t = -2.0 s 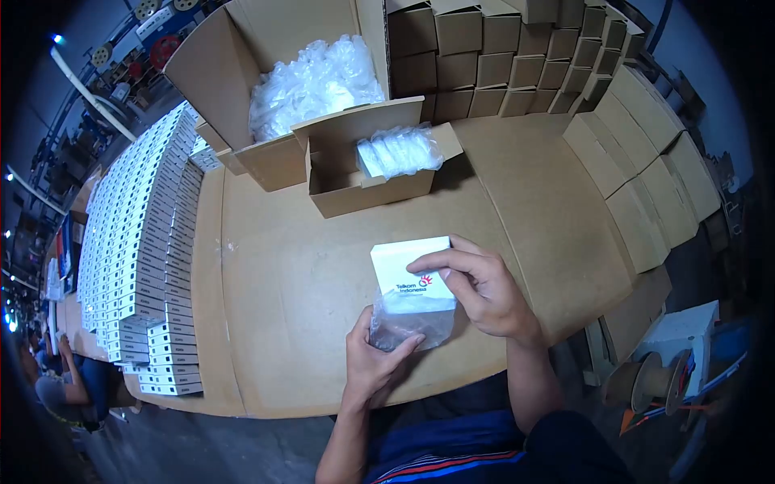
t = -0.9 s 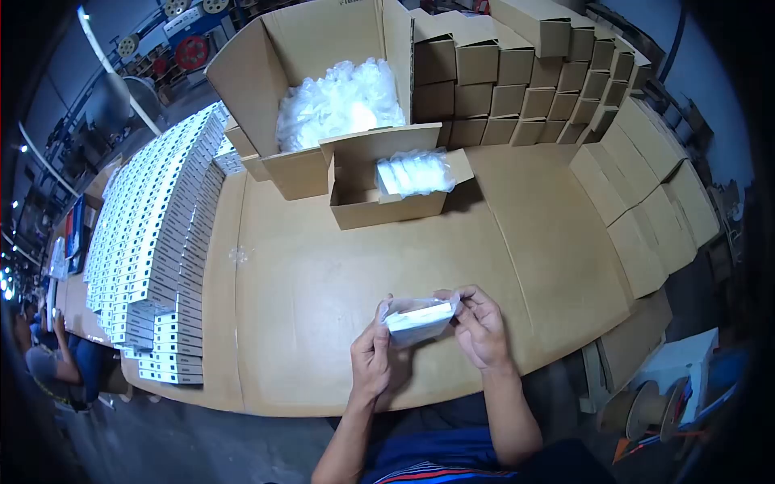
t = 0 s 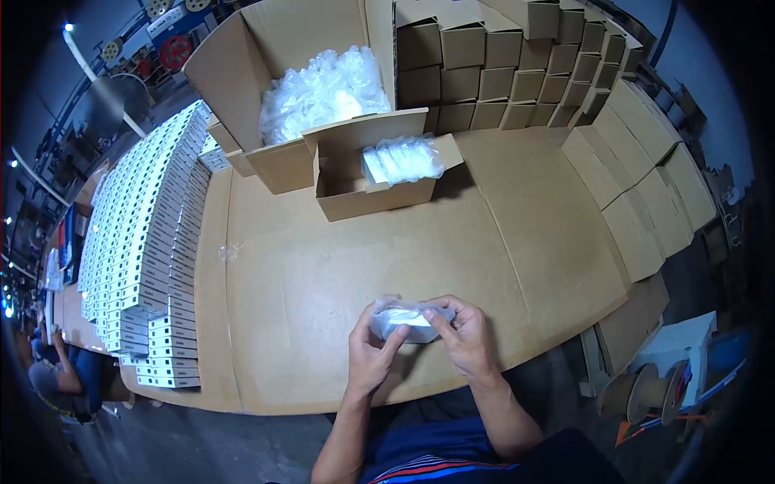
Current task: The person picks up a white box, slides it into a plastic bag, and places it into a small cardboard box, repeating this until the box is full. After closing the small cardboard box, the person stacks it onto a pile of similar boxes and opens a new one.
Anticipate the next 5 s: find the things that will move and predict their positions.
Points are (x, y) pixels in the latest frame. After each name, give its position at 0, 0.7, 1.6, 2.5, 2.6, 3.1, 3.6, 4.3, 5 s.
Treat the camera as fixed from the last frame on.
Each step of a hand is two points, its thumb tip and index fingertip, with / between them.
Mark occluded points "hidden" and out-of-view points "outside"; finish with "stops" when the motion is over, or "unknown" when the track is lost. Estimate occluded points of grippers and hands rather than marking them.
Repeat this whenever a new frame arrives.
white product box: (409, 323) (401, 322) (408, 322) (392, 305) (383, 272) (349, 160) (359, 169) stops
clear plastic bag: (409, 319) (400, 317) (400, 321) (386, 309) (379, 275) (345, 156) (356, 167) stops
left hand: (404, 324)/(395, 298) (371, 312)/(385, 312) (369, 318)/(364, 291) (382, 307)/(384, 291) (366, 274)/(362, 252) (344, 230)/(315, 193) (342, 232)/(313, 194) (214, 334)/(188, 312) (143, 333)/(129, 317)
right hand: (426, 313)/(420, 309) (424, 315)/(417, 305) (421, 330)/(420, 310) (414, 314)/(412, 297) (404, 281)/(407, 264) (355, 178)/(357, 164) (363, 178)/(369, 170) (338, 204)/(334, 167) (169, 298)/(136, 288)

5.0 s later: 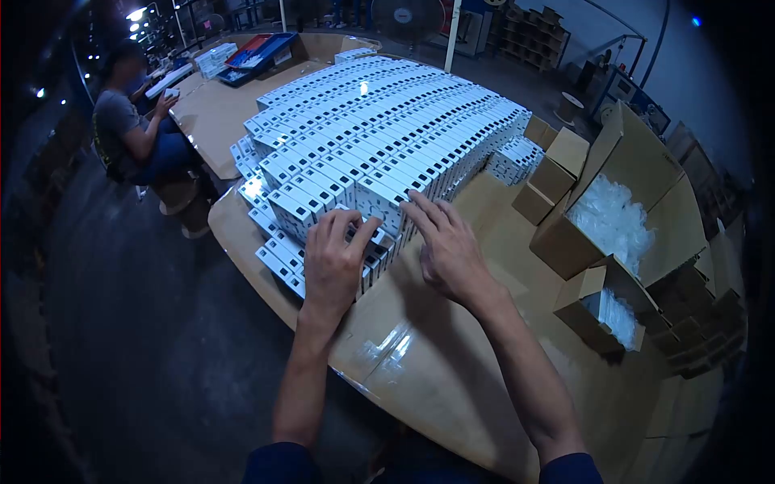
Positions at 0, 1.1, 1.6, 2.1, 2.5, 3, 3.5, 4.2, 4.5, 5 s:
white product box: (367, 232) (668, 279) (682, 245) (670, 244) (651, 338) (585, 417) (578, 431) (572, 432) (573, 433) (578, 442)
clear plastic bag: hidden hidden (641, 213) (649, 232) (630, 347) (569, 423) (548, 444) (557, 430) (564, 437) (568, 422)
left hand: (360, 244)/(374, 219) (638, 249)/(639, 240) (646, 221)/(643, 216) (643, 226)/(636, 208) (627, 347)/(626, 331) (566, 426)/(569, 411) (549, 431)/(546, 433) (551, 404)/(543, 401) (567, 432)/(578, 429) (566, 407)/(560, 385)
right hand: (428, 250)/(408, 205) (658, 295)/(658, 279) (670, 250)/(679, 231) (668, 241)/(659, 244) (647, 352)/(635, 361) (565, 433)/(570, 423) (561, 445)/(561, 440) (554, 443)/(554, 440) (553, 447)/(558, 445) (566, 446)/(561, 443)

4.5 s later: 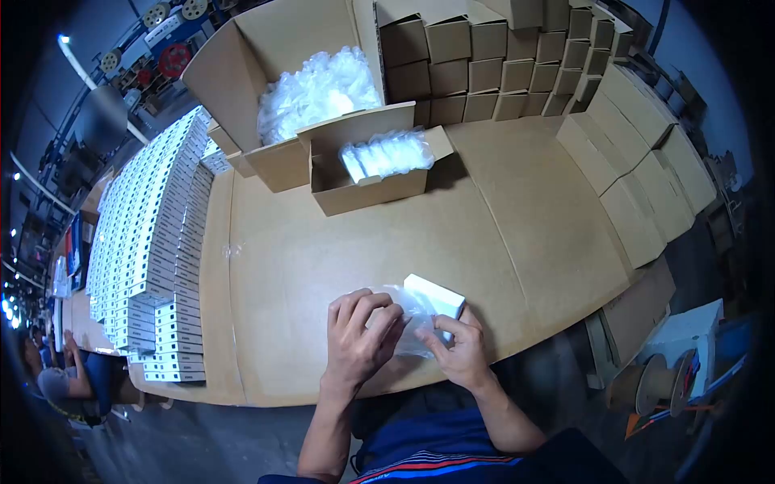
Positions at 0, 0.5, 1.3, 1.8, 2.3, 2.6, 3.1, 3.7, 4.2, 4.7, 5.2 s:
white product box: (432, 302) (450, 306) (456, 292) (441, 275) (409, 300) (406, 301) (394, 307) (398, 320) (402, 321) (399, 317) (402, 325)
clear plastic bag: (409, 322) (406, 300) (399, 313) (419, 336) (418, 337) (410, 337) (398, 332) (398, 318) (400, 320) (396, 313) (394, 324)
left hand: (399, 317)/(395, 310) (348, 305)/(335, 286) (412, 331)/(398, 310) (422, 347)/(408, 319) (422, 342)/(405, 312) (384, 323)/(397, 314) (364, 321)/(380, 308) (355, 321)/(367, 284) (394, 324)/(391, 298) (382, 310)/(393, 309) (358, 307)/(370, 297)
right hand: (415, 336)/(427, 327) (430, 324)/(430, 322) (452, 322)/(446, 304) (457, 284)/(469, 256) (443, 299)/(416, 285) (435, 305)/(412, 282) (433, 301)/(426, 298) (438, 304)/(428, 297) (414, 328)/(412, 312) (421, 338)/(417, 323) (418, 332)/(416, 312)

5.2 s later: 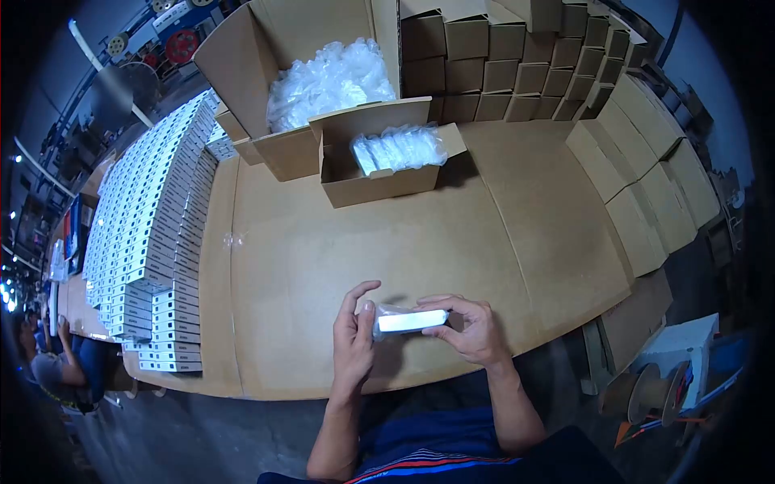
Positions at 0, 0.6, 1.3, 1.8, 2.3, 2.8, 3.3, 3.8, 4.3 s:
white product box: (411, 322) (418, 318) (370, 257) (342, 146) (357, 154) stops
clear plastic bag: (402, 321) (408, 321) (365, 259) (337, 142) (354, 151) stops
white product box: hidden hidden hidden hidden hidden hidden (123, 282) (141, 299) (221, 247)
left hand: (366, 302)/(378, 293) (400, 331)/(391, 312) (351, 264)/(338, 235) (337, 205)/(315, 171) (333, 214)/(321, 181) (274, 261)/(244, 225) (144, 299)/(122, 279) (151, 315)/(137, 300) (238, 285)/(222, 268)
right hand: (426, 330)/(424, 309) (429, 329)/(426, 308) (397, 268)/(397, 253) (349, 163)/(349, 152) (364, 167)/(364, 162) (334, 194)/(346, 152) (167, 270)/(139, 256) (168, 272)/(136, 256) (224, 259)/(214, 248)

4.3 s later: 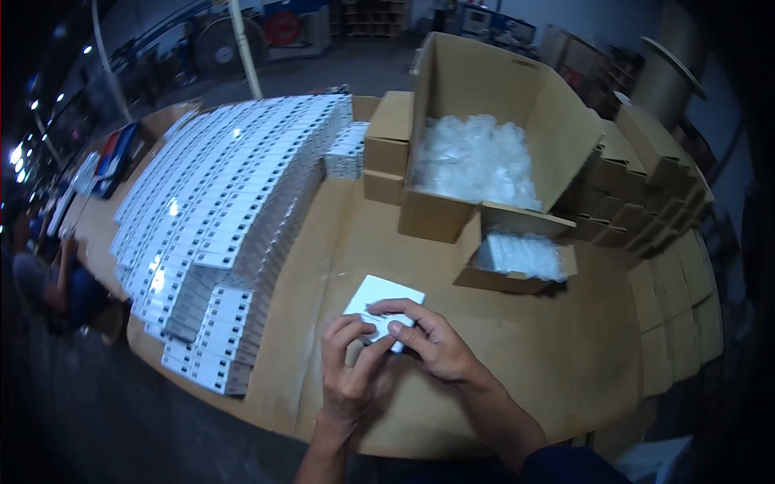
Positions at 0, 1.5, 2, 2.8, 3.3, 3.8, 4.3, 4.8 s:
white product box: (385, 310) (519, 139) (534, 116) (557, 154) (553, 345) (561, 390) (549, 391) (543, 389)
clear plastic bag: hidden (487, 152) (506, 131) (526, 152) (527, 360) (532, 390) (517, 413) (513, 405)
left hand: (388, 352)/(388, 336) (480, 117)/(477, 113) (496, 109)/(489, 88) (512, 116)/(505, 112) (519, 356)/(514, 347) (506, 391)/(504, 365) (498, 417)/(500, 407) (512, 413)/(519, 409)
right hand: (391, 326)/(373, 306) (504, 151)/(507, 149) (517, 130)/(518, 122) (545, 167)/(538, 173) (538, 365)/(532, 362) (552, 398)/(541, 397) (527, 415)/(537, 394) (526, 404)/(529, 399)

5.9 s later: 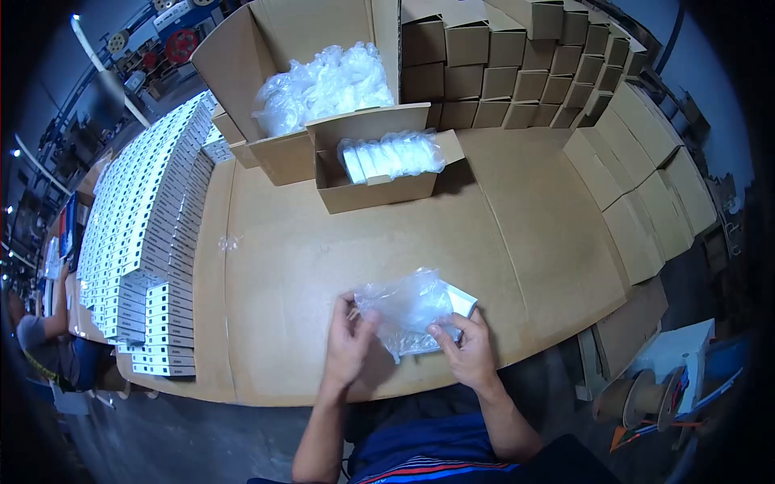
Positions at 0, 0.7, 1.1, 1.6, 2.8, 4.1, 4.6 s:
white product box: (448, 311) (434, 309) (488, 277) (459, 298) (419, 296) (415, 315) (407, 317)
clear plastic bag: (403, 312) (407, 328) (417, 339) (420, 343) (419, 336) (413, 311) (404, 314)
left hand: (370, 308)/(365, 292) (407, 329)/(395, 306) (412, 335)/(402, 318) (415, 331)/(407, 322) (417, 338)/(407, 311) (400, 324)/(390, 291) (371, 307)/(390, 309)
right hand: (429, 329)/(435, 321) (429, 329)/(423, 321) (496, 301)/(494, 296) (472, 318)/(468, 311) (442, 287)/(431, 268) (423, 322)/(432, 289) (443, 320)/(442, 309)

